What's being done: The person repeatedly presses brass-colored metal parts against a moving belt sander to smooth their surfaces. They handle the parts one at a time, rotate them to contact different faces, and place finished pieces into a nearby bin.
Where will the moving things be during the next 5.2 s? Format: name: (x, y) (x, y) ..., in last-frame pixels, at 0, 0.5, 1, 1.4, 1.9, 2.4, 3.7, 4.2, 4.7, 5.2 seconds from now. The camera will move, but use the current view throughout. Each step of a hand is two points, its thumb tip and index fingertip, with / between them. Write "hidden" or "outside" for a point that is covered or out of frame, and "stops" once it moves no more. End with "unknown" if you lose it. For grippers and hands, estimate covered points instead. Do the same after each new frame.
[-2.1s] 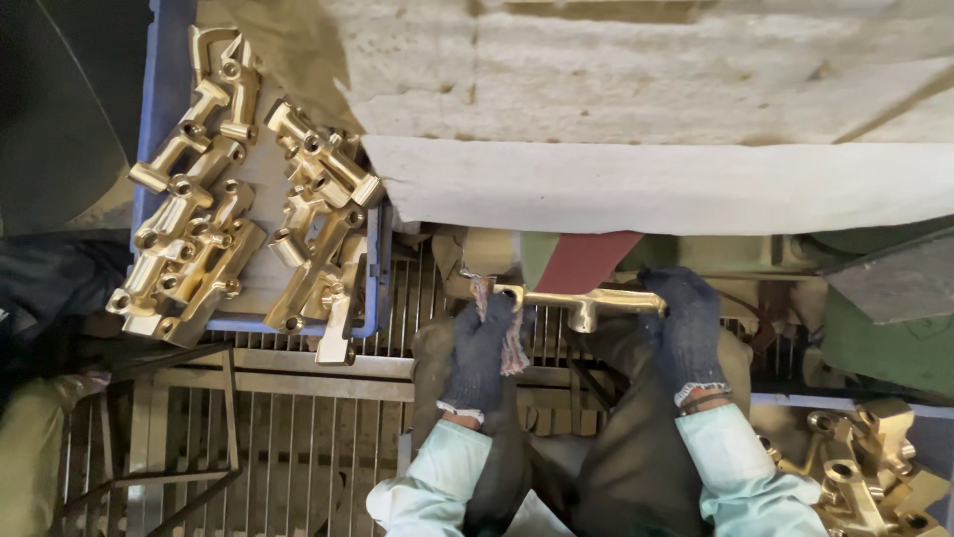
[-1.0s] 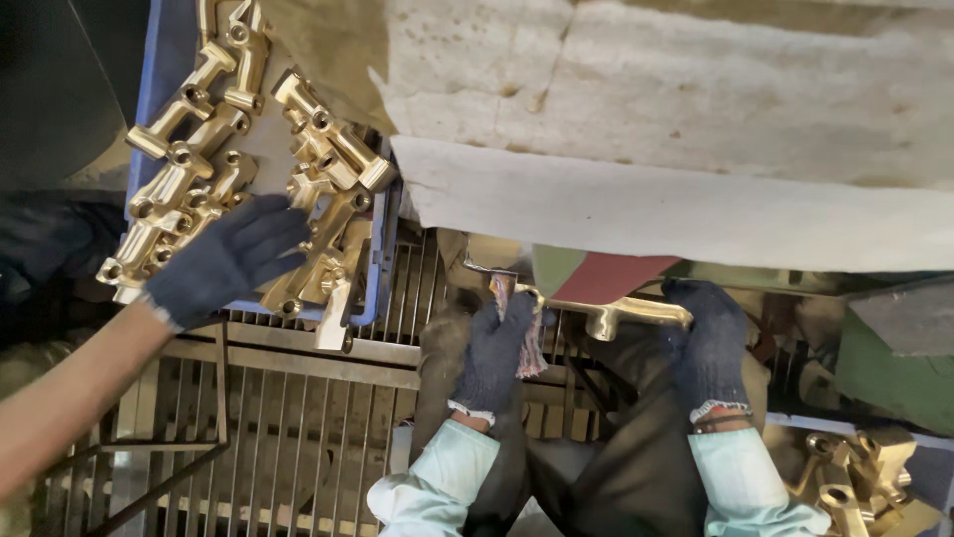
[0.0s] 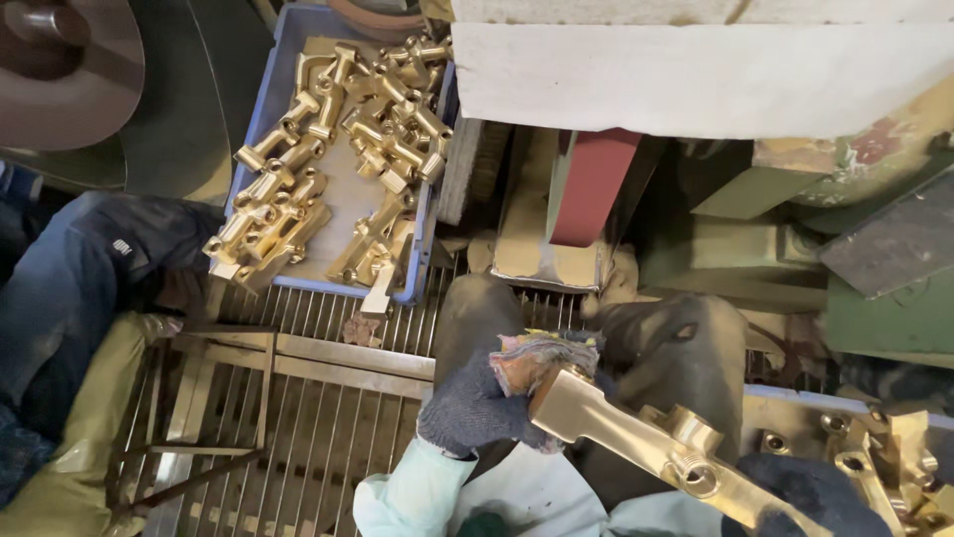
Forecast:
brass faucet body: (674, 459) (682, 418) (651, 301) (637, 300) (641, 294) (698, 466) (635, 301) (634, 296) (688, 460) (688, 466)
multicolored folded rag: (537, 362) (540, 344) (559, 312) (562, 314) (567, 313) (541, 376) (562, 313) (564, 310) (531, 372) (524, 382)
left hand: (552, 440)/(576, 360) (558, 408)/(574, 341) (568, 288)/(578, 291) (560, 280)/(577, 279) (567, 270)/(581, 274) (573, 449)/(584, 393) (567, 274)/(577, 279) (570, 272)/(580, 275) (559, 437)/(571, 396) (562, 453)/(576, 385)
right hand: (758, 492)/(766, 460) (746, 463)/(760, 432) (718, 306)/(733, 302) (697, 292)/(714, 295) (700, 289)/(722, 288) (775, 483)/(789, 455) (685, 315)/(708, 301) (687, 303)/(713, 289) (779, 459)/(798, 432) (786, 481)/(813, 449)

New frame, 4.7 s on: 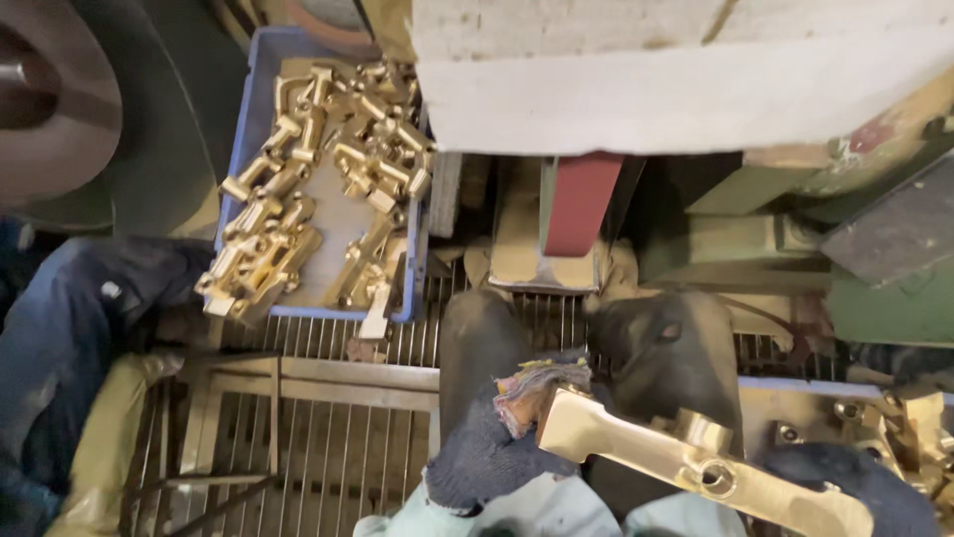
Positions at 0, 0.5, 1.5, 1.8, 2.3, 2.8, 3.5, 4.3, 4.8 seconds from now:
brass faucet body: (701, 468) (701, 477) (628, 297) (629, 293) (699, 468) (730, 466) (638, 467) (650, 314) (638, 291)
multicolored folded rag: (534, 391) (528, 403) (561, 312) (562, 311) (528, 393) (534, 468) (507, 396) (543, 314) (552, 312)
left hand: (567, 457)/(576, 411) (572, 474)/(581, 402) (561, 270)/(575, 276) (565, 259)/(578, 265) (573, 470)/(577, 404) (563, 497)/(566, 432) (544, 472)/(544, 392) (565, 324)/(569, 296) (566, 277)/(568, 269)
right hand: (793, 458)/(811, 429) (803, 484)/(827, 450) (681, 307)/(701, 297) (688, 306)/(705, 298) (787, 446)/(796, 416) (725, 455)/(725, 416) (693, 461)/(692, 406) (718, 303)/(709, 303) (699, 297)/(694, 276)

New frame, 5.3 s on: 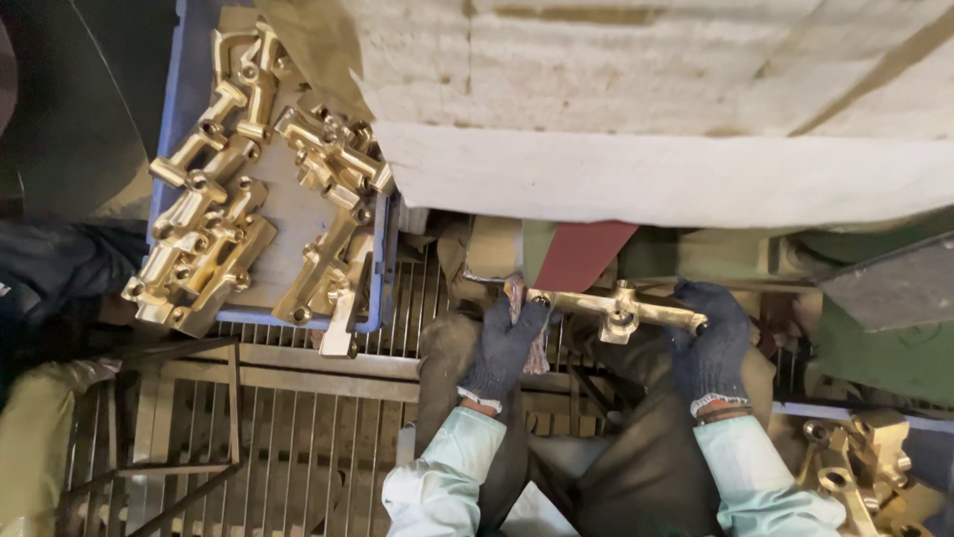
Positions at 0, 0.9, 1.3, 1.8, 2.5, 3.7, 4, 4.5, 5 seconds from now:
brass faucet body: (620, 309) (608, 305) (617, 327) (661, 495) (621, 307) (583, 309) (617, 312) (593, 308) (617, 312)
multicolored folded rag: (529, 331) (524, 324) (511, 330) (500, 422) (525, 325) (499, 335) (529, 337) (512, 337) (530, 342)
left hand: (543, 294)/(548, 288) (537, 285)/(544, 274) (537, 328)/(537, 295) (538, 503)/(543, 407) (542, 300)/(544, 297) (499, 308)/(504, 303) (531, 307)/(535, 305) (511, 306)/(517, 309) (532, 306)/(536, 308)
right hand: (670, 317)/(681, 292) (664, 320)/(670, 289) (680, 325)/(684, 309) (749, 520)/(786, 514) (688, 311)/(688, 284) (638, 318)/(644, 288) (675, 316)/(677, 290) (669, 295)/(655, 281) (677, 328)/(678, 298)

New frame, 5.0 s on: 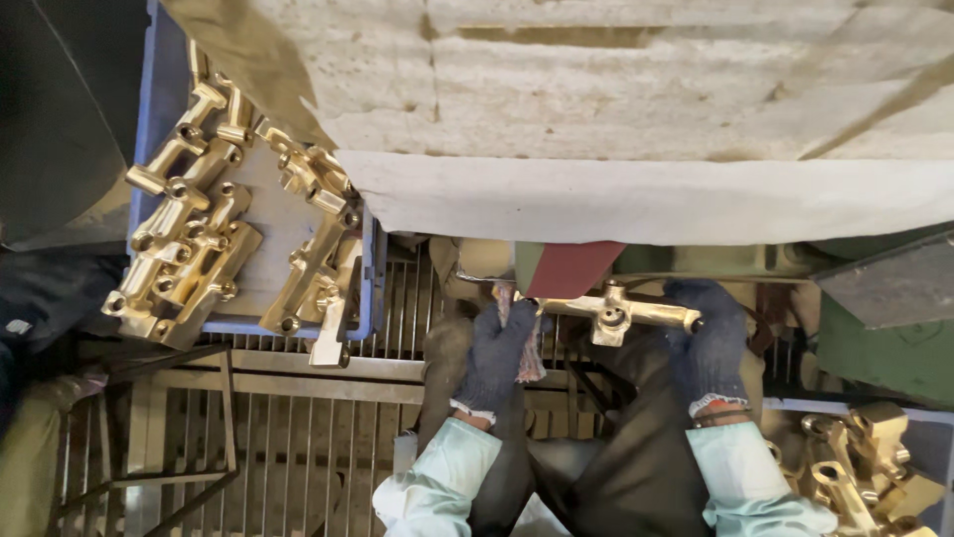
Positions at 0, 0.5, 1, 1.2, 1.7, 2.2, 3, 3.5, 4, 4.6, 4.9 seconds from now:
brass faucet body: (613, 310) (574, 307) (618, 308) (581, 305) (610, 311) (632, 405) outside (658, 448) (611, 320) (636, 388) (584, 420)
multicolored folded rag: (525, 343) (495, 342) (531, 339) (503, 344) (525, 338) (501, 374) (485, 482) (516, 398) (518, 339) (509, 353) (453, 436)
left hand: (526, 307)/(530, 308) (492, 301)/(499, 303) (534, 300)/(541, 305) (500, 295)/(509, 303) (526, 298)/(531, 306) (531, 399)/(537, 354) outside/(541, 456) (550, 468)/(560, 385) (520, 305)/(525, 307) (548, 400)/(536, 345) (520, 453)/(493, 386)
right hand: (673, 324)/(674, 295) (654, 287)/(638, 278) (700, 287)/(683, 278) (653, 300)/(646, 281) (681, 305)/(673, 283) (728, 422)/(733, 419) outside/(788, 525) (765, 480)/(766, 454) (702, 312)/(693, 302) (707, 399)/(729, 393) (695, 393)/(669, 363)

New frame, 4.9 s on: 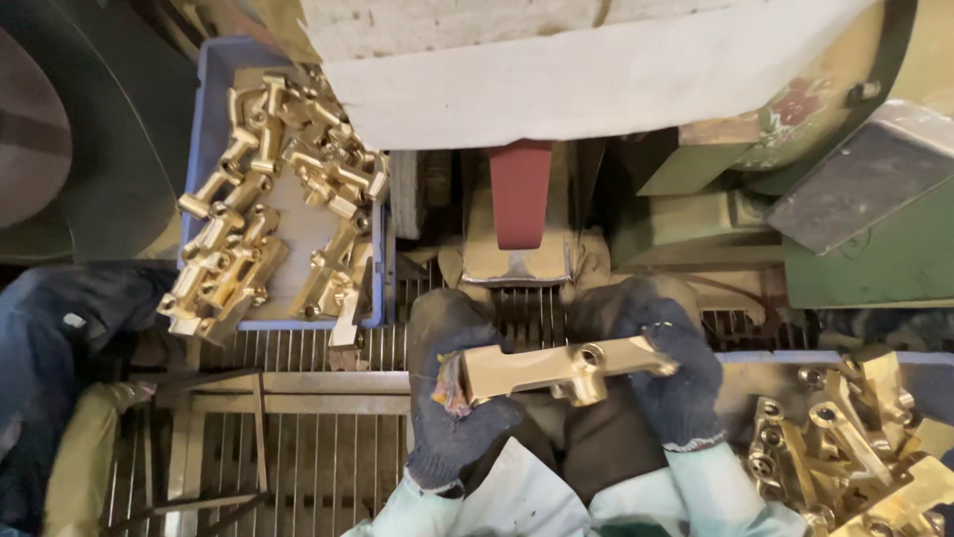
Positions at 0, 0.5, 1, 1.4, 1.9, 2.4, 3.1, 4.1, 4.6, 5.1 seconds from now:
brass faucet body: (569, 365) (554, 288) (552, 275) (561, 275) (573, 276) (603, 381) (500, 286) (506, 281) (487, 285) (520, 389)
multicolored folded rag: (452, 385) (468, 323) (475, 301) (509, 308) (547, 294) (478, 399) (459, 319) (459, 320) (446, 322) (446, 435)
left hand: (513, 399)/(485, 339) (505, 312)/(483, 281) (496, 276)/(480, 267) (477, 253)/(489, 247) (479, 232)/(513, 213) (507, 366)/(499, 341) (432, 270)/(446, 255) (435, 269)/(437, 259) (468, 294)/(444, 280) (506, 408)/(473, 376)
right hand: (667, 331)/(644, 312) (633, 262)/(596, 267) (613, 254)/(588, 249) (630, 258)/(621, 252) (596, 270)/(625, 252) (683, 376)/(682, 355) (580, 288)/(588, 250) (593, 242)/(568, 251) (526, 243)/(528, 242) (556, 328)/(498, 360)

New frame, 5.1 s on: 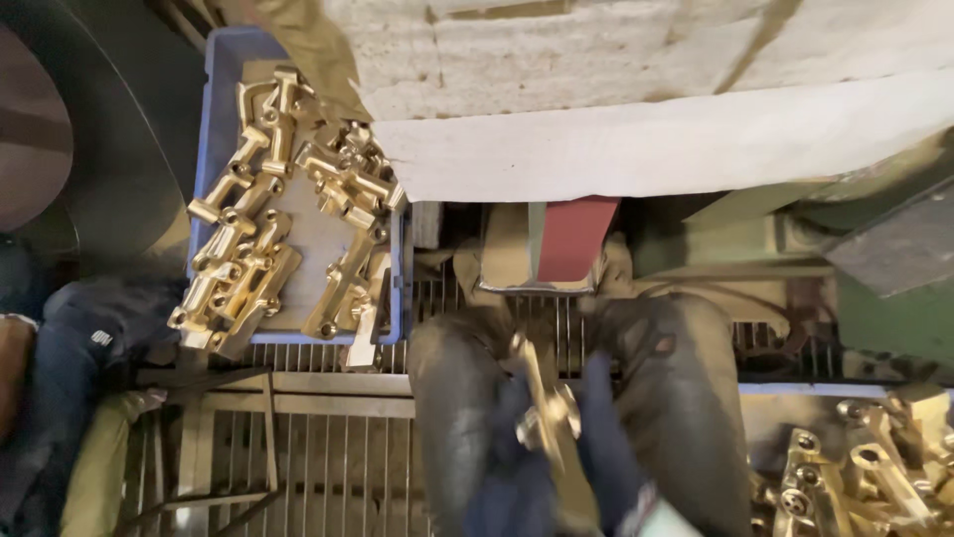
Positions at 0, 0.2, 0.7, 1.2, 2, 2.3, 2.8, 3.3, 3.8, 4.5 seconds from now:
brass faucet body: (549, 421) (593, 486) (587, 501) (582, 365) (582, 296) (587, 297) (600, 300) (616, 400) (533, 317) (535, 297)
multicolored folded rag: (469, 461) (468, 504) (452, 446) (477, 386) (486, 297) (534, 313) (511, 344) (487, 377) (476, 331) (476, 328)
left hand: (536, 443)/(500, 405) (508, 486)/(491, 450) (498, 506)/(499, 445) (540, 404)/(512, 359) (502, 272)/(509, 277) (490, 257)/(511, 258) (509, 234)/(557, 214) (476, 372)/(491, 349) (436, 287)/(450, 277) (447, 283)/(458, 282)
right hand: (587, 356)/(524, 386) (584, 426)/(556, 455) (626, 458)/(588, 441) (674, 312)/(642, 307) (661, 261)/(638, 269) (667, 283)/(664, 281) (584, 310)/(623, 282) (668, 413)/(744, 378) (660, 291)/(644, 265) (637, 269)/(619, 253)

